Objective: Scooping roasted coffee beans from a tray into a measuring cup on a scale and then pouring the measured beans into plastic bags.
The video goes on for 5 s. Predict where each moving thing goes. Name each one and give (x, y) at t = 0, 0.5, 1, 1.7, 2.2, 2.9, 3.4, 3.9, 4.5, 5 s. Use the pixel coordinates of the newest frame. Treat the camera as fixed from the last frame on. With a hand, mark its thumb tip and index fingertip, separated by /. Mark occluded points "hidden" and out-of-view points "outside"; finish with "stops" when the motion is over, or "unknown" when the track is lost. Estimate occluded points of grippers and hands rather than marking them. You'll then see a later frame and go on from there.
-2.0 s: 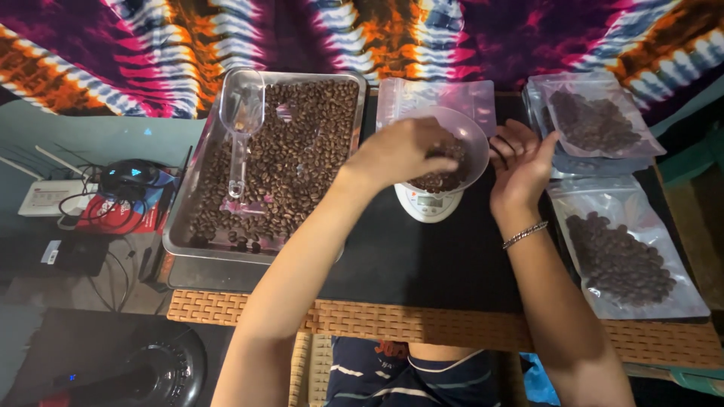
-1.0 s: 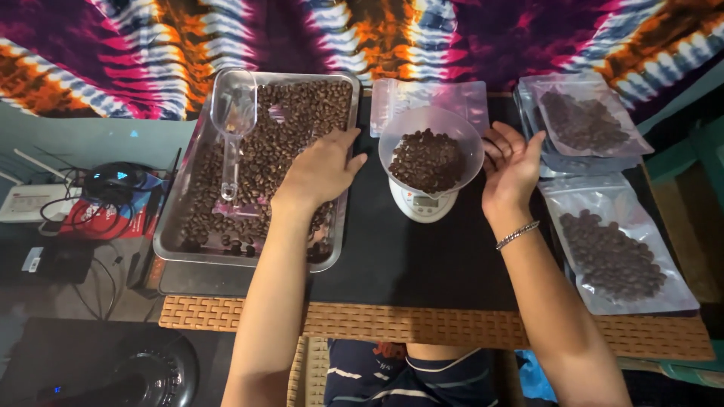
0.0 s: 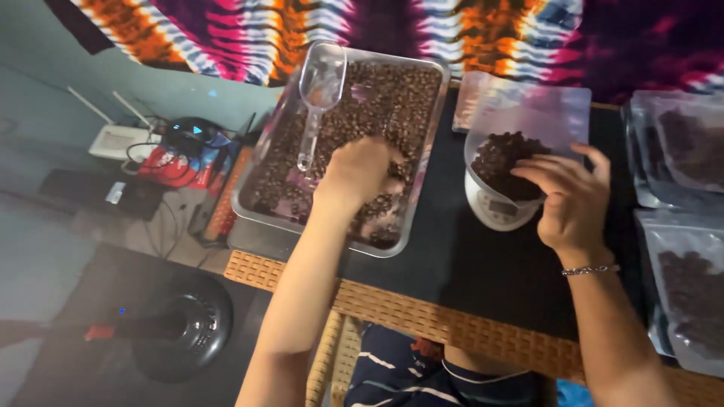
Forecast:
left hand: (396, 191)/(403, 164) (371, 183)/(381, 182) (381, 166)/(385, 164) (518, 169)/(526, 142) (524, 164)/(522, 144) (522, 146)/(521, 129) (524, 144)/(522, 129) (519, 137)/(516, 126) (501, 116)/(499, 112) (452, 131)/(456, 126)
right hand: (553, 194)/(514, 175) (561, 195)/(521, 169) (615, 181)/(557, 151) (635, 165)/(579, 149) (637, 163)/(571, 147) (641, 164)/(573, 146) (643, 165)/(574, 149) (596, 172)/(545, 154) (544, 189)/(508, 164) (688, 171)/(581, 140)

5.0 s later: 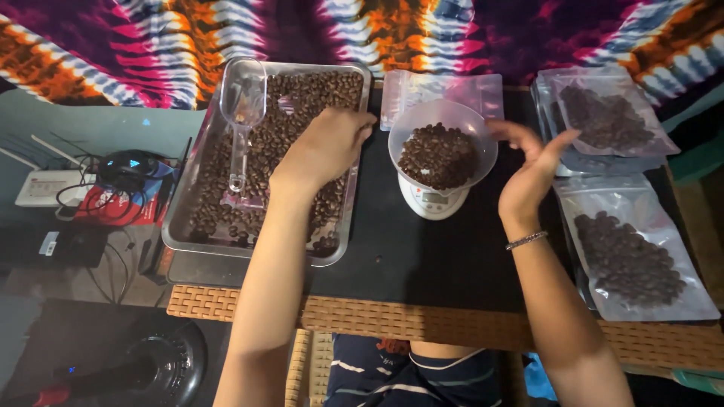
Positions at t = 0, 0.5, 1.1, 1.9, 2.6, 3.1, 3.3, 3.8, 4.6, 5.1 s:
clear and silver zip pouch: (443, 92) (443, 92) (443, 92) (443, 92) (447, 92) (485, 70) (496, 61) (440, 109) (426, 277) (426, 295)
left hand: (369, 132)/(375, 126) (314, 156)/(333, 152) (378, 268)/(398, 246) (338, 172)/(336, 155) (391, 164)/(391, 145) (385, 155)/(382, 141) (382, 148)/(377, 133) (365, 114)/(370, 108) (424, 226)/(431, 211) (448, 255)/(436, 244)
right hand: (573, 141)/(487, 125) (579, 134)/(512, 120) (575, 136)/(510, 125) (576, 123)/(515, 118) (499, 124)/(508, 118) (528, 112)/(534, 108) (526, 110)/(533, 111) (467, 173)/(485, 154) (504, 268)/(491, 178) (461, 255)/(460, 242)

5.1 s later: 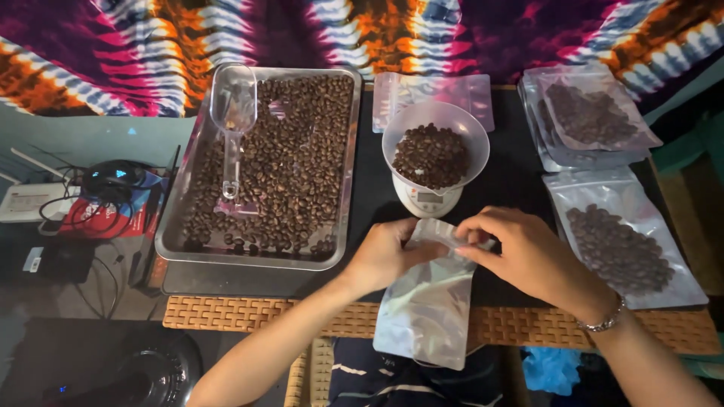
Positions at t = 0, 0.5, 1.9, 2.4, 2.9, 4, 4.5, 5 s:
translucent plastic measuring bowl: (436, 146) (436, 146) (436, 145) (443, 141) (453, 135) (465, 143) (469, 146) (469, 148)
clear and silver zip pouch: (429, 294) (432, 283) (425, 280) (437, 269) stops
left hand: (449, 253)/(436, 243) (456, 250)/(456, 233) (445, 232)/(447, 231) (455, 210)/(453, 215) (448, 208)/(453, 213) (447, 221)/(454, 214) stops
right hand: (461, 253)/(460, 240) (461, 233)/(459, 242) (458, 139)/(470, 136) (484, 160)/(481, 137) (499, 162)/(495, 123) (516, 161)/(521, 129) (522, 163)/(528, 132) (522, 164)/(531, 137)

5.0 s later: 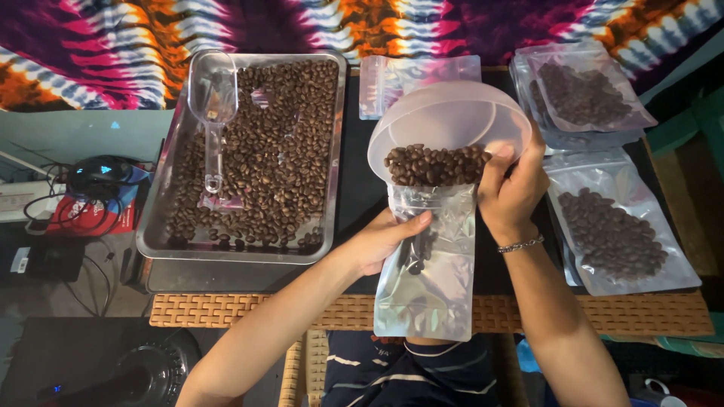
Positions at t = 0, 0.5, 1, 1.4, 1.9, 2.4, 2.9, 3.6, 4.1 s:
left hand: (436, 213)/(444, 206) (438, 207)/(444, 204) (434, 207)/(441, 203) (440, 211)/(445, 209) (447, 228)/(450, 212) (437, 221)/(441, 210) stops
right hand: (510, 149)/(520, 120) (516, 151)/(523, 125) (512, 150)/(521, 124) (503, 141)/(506, 113) (505, 145)/(508, 114) (512, 148)/(521, 123) (516, 152)/(526, 126) stops

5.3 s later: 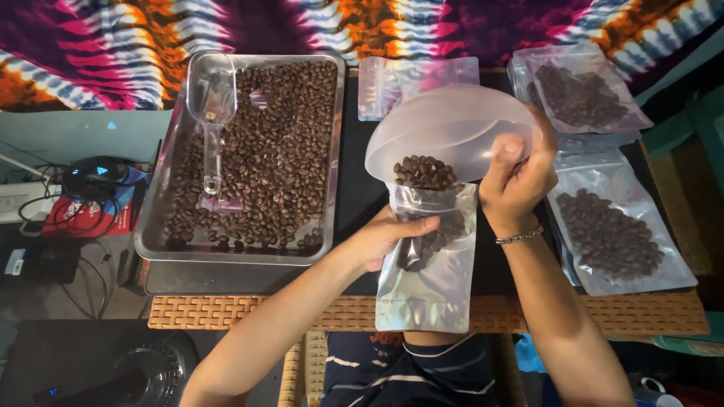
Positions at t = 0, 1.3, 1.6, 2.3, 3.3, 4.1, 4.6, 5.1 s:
translucent plastic measuring bowl: (450, 136) (456, 164) (470, 132) (425, 129) stops
clear and silver zip pouch: (427, 258) (425, 259) (426, 256) (419, 240) (411, 242) (434, 282) (435, 277) (423, 244)
left hand: (441, 218)/(444, 198) (439, 222)/(443, 203) (440, 220)/(443, 201) (409, 186)/(424, 187) (397, 183)/(421, 191) (430, 227)/(450, 233) (430, 230)/(449, 226) (410, 202)/(430, 186)
right hand: (520, 145)/(533, 116) (527, 169)/(543, 144) (546, 142)/(555, 109) (458, 141)/(457, 138) (475, 238)/(472, 234) (534, 329)/(507, 302) (520, 323)/(504, 298) (523, 201)/(527, 195)

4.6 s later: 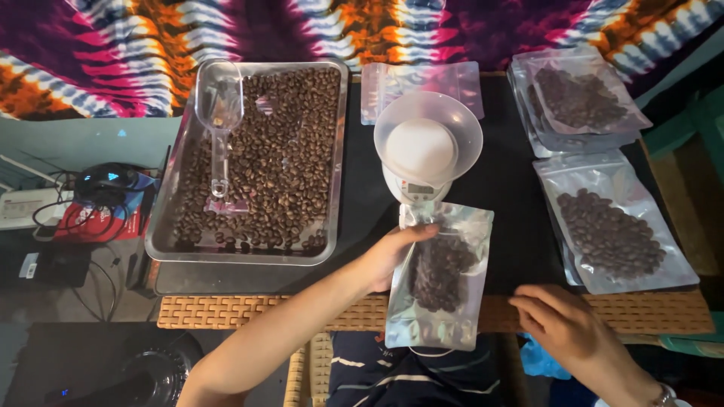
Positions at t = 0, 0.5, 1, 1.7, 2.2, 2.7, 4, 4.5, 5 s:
clear and silver zip pouch: (439, 276) (427, 243) (426, 245) (424, 172) (427, 170) (431, 179) (419, 225) (424, 226) (426, 222)
left hand: (434, 230)/(452, 226) (414, 202)/(433, 187) (417, 201)/(443, 192) (411, 190)/(395, 152) (434, 204)/(413, 178) (450, 229)/(428, 195) (418, 176)/(412, 182) (429, 179)/(419, 183) (415, 172)/(410, 178)
right hand: (525, 323)/(509, 298) (524, 199)/(527, 193) (441, 190)/(416, 154) (420, 163)/(439, 156) (416, 179)/(436, 163) (444, 164)/(454, 157) (420, 171)/(431, 181) (411, 177)/(426, 179) (430, 164)/(444, 189)

